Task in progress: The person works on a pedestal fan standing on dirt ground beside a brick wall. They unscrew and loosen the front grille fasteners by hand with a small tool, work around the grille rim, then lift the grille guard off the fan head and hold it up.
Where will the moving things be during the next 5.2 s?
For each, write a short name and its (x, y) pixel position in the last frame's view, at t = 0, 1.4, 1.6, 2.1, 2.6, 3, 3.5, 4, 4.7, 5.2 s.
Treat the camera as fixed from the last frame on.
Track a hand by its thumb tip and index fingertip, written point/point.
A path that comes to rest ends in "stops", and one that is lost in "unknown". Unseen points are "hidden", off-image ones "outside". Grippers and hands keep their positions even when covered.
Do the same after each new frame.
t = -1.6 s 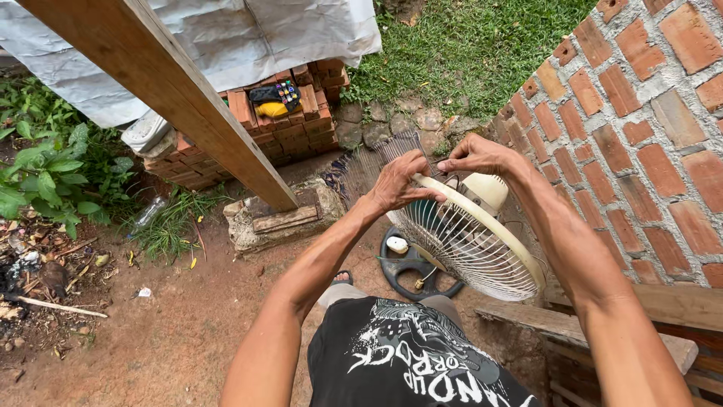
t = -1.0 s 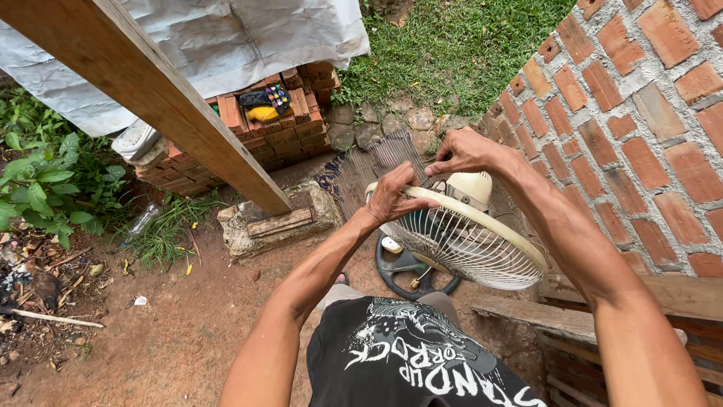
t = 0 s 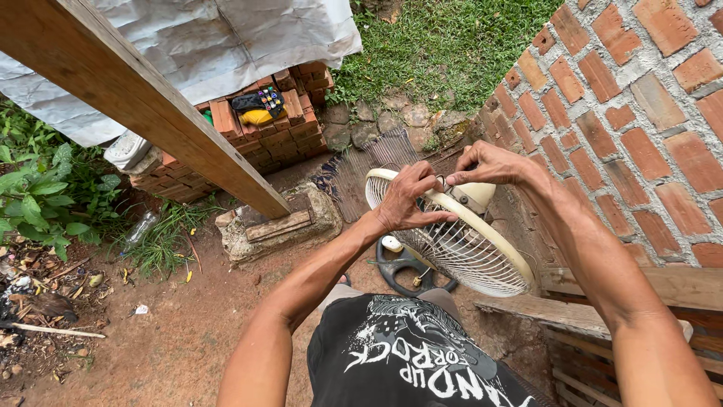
small black and red hand tool: (458, 174) (471, 188) (465, 193) (461, 195) (484, 178) (476, 180) (473, 185) (459, 195) (470, 196) (467, 200)
left hand: (453, 223)/(435, 193) (455, 224)/(440, 197) (450, 225)/(439, 199) (447, 230)/(438, 204) (453, 232)/(445, 205) (451, 230)/(451, 205) (447, 228)/(446, 206) (440, 231)/(438, 208) (444, 231)/(441, 211) (443, 235)/(443, 215)
right hand: (450, 185)/(462, 188) (463, 195)/(479, 203) (459, 199)/(489, 210) (454, 202)/(488, 206) (467, 191)/(474, 183) (467, 196)/(470, 182) (461, 199)/(462, 190) (449, 204)/(447, 204) (462, 210)/(463, 197) (460, 215)/(476, 195)

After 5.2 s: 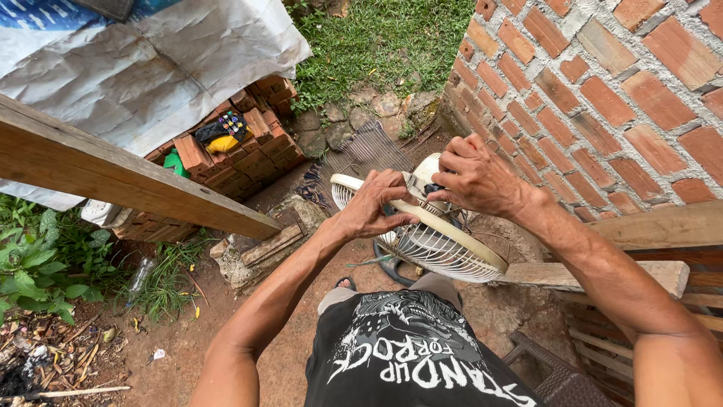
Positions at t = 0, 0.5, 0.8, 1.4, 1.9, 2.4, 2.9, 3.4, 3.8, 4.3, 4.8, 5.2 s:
cream pedestal fan: (425, 226) (426, 228) (431, 225) (425, 222) (425, 222) (426, 222) (426, 224) (430, 225) (429, 225) (435, 214) (420, 213) (429, 216)
small black and red hand tool: (433, 188) (445, 173) (482, 178) (463, 180) (461, 181) (458, 185) (457, 186) (477, 180) (483, 186) (482, 178) (586, 155) (521, 239)
left hand: (417, 228)/(414, 207) (424, 220)/(423, 200) (437, 224)/(435, 203) (431, 221)/(431, 202) (432, 220)/(429, 200) (435, 220)/(431, 201) (432, 224)/(431, 204) (439, 227)/(439, 208) (444, 222)/(440, 203) (447, 214)/(444, 192) (416, 208)/(411, 188) (435, 229)/(444, 203)
right hand: (428, 204)/(441, 181) (437, 199)/(456, 186) (463, 196)/(469, 184) (450, 196)/(450, 186) (450, 194)/(448, 185) (447, 197)/(444, 196) (446, 205)/(454, 189) (466, 190)/(474, 189) (467, 198)/(478, 198) (467, 191)/(487, 179) (552, 154)/(576, 167) (502, 227)/(499, 230)

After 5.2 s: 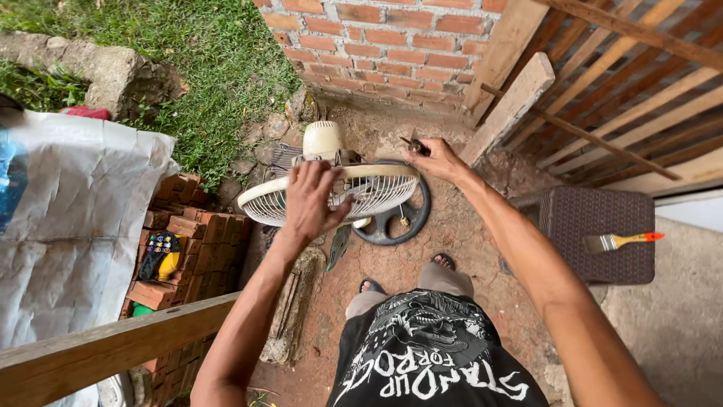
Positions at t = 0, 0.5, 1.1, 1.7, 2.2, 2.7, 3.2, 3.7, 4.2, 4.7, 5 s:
cream pedestal fan: (336, 189) (327, 184) (320, 187) (321, 188) (324, 191) (331, 184) (335, 182) (340, 179) (340, 185) (344, 182) (347, 181)
small black and red hand tool: (417, 146) (412, 143) (398, 146) (399, 141) (403, 138) (411, 136) (408, 132) (417, 131) (415, 128) (426, 129) (428, 128)
left hand: (349, 194)/(337, 171) (404, 172)/(401, 161) (385, 185)/(382, 181) (402, 169)/(396, 162) (412, 171)/(405, 163) (429, 161)/(419, 163) (434, 160)/(424, 161) (460, 171)/(454, 156) (355, 173)/(321, 170) (345, 164)/(307, 164) (345, 155)/(314, 165)
right hand: (395, 150)/(400, 154) (393, 145)/(397, 158) (376, 157)/(395, 160) (380, 144)/(393, 156) (385, 142)/(398, 153) (403, 134)/(407, 147) (403, 131)/(410, 147) (405, 144)/(407, 146) (397, 135)/(400, 145) (409, 136)/(415, 146) (409, 133)/(419, 145)

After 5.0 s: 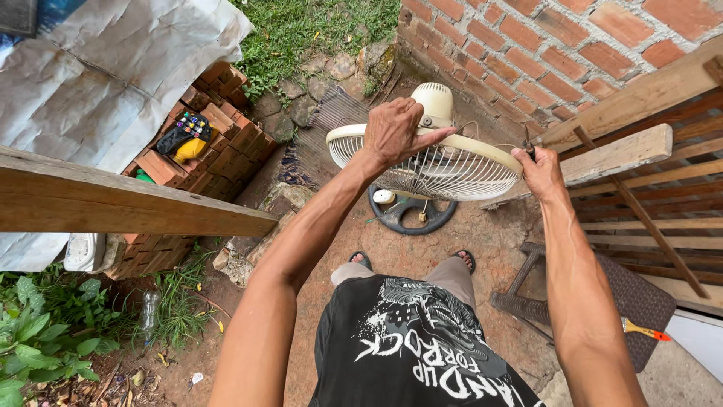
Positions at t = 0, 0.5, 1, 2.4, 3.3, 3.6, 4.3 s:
small black and red hand tool: (529, 146) (532, 149) (503, 99) (380, 115) (356, 126) (350, 129) (345, 135)
left hand: (450, 133)/(410, 126) (402, 102)/(376, 114) (365, 102)/(354, 125) (365, 154)/(361, 142) (350, 158)/(346, 146) (346, 159)/(343, 148) (337, 162)/(335, 151)
right hand: (507, 142)/(509, 157) (509, 142)/(510, 155) (483, 97)/(494, 108) (371, 126)/(385, 119) (351, 134)/(373, 124) (343, 138)/(359, 125) (338, 138)/(366, 131)

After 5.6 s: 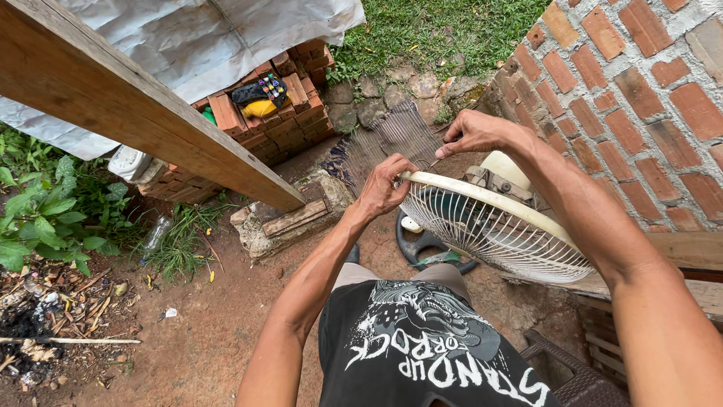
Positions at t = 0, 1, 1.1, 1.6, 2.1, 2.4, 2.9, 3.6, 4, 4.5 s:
cream pedestal fan: (495, 219) (508, 220) (510, 220) (509, 221) (508, 223) (509, 223) (510, 224) (510, 234) (516, 227) (524, 228)
small black and red hand tool: (442, 154) (463, 169) (464, 168) (464, 169) (461, 173) (457, 178) (457, 177) (493, 184) (535, 181) (516, 169)
left hand: (407, 182)/(414, 171) (446, 200)/(449, 182) (444, 199)/(447, 182) (440, 200)/(441, 185) (439, 205)/(442, 188) (438, 206)/(442, 190) (439, 207)/(443, 191) (438, 201)/(440, 187) (447, 206)/(446, 194) (446, 212)/(453, 197)
right hand: (435, 159)/(460, 157) (458, 172)/(486, 166) (460, 169)/(493, 164) (460, 171)/(493, 167) (456, 178)/(484, 172) (452, 181)/(478, 174) (451, 179)/(477, 168) (470, 196)/(479, 187) (512, 186)/(527, 180) (503, 181)/(508, 178)

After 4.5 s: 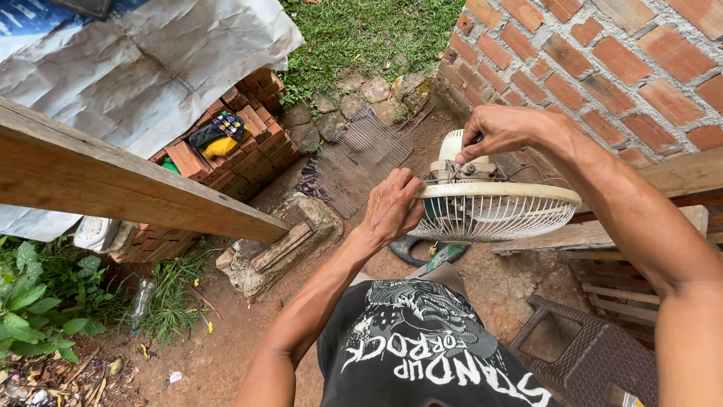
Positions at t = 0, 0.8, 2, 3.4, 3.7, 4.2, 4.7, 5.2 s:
cream pedestal fan: (488, 201) (481, 201) (481, 202) (463, 203) stops
small black and red hand tool: (469, 149) (443, 165) (480, 154) (451, 174) (452, 162) (465, 151) (462, 151) (443, 164)
left hand: (416, 204)/(418, 189) (405, 204)/(407, 190) (430, 205)/(416, 185) (418, 163)/(425, 174) (405, 144)/(416, 157) (386, 140)/(396, 146) (404, 146)/(418, 148) (405, 159)/(412, 165)
right hand: (460, 163)/(465, 159) (442, 173)/(448, 174) (460, 171)/(479, 173) (457, 176)/(461, 188) (458, 167)/(457, 172) (466, 160)/(466, 141) (468, 160)/(472, 145) (425, 177)/(425, 173)

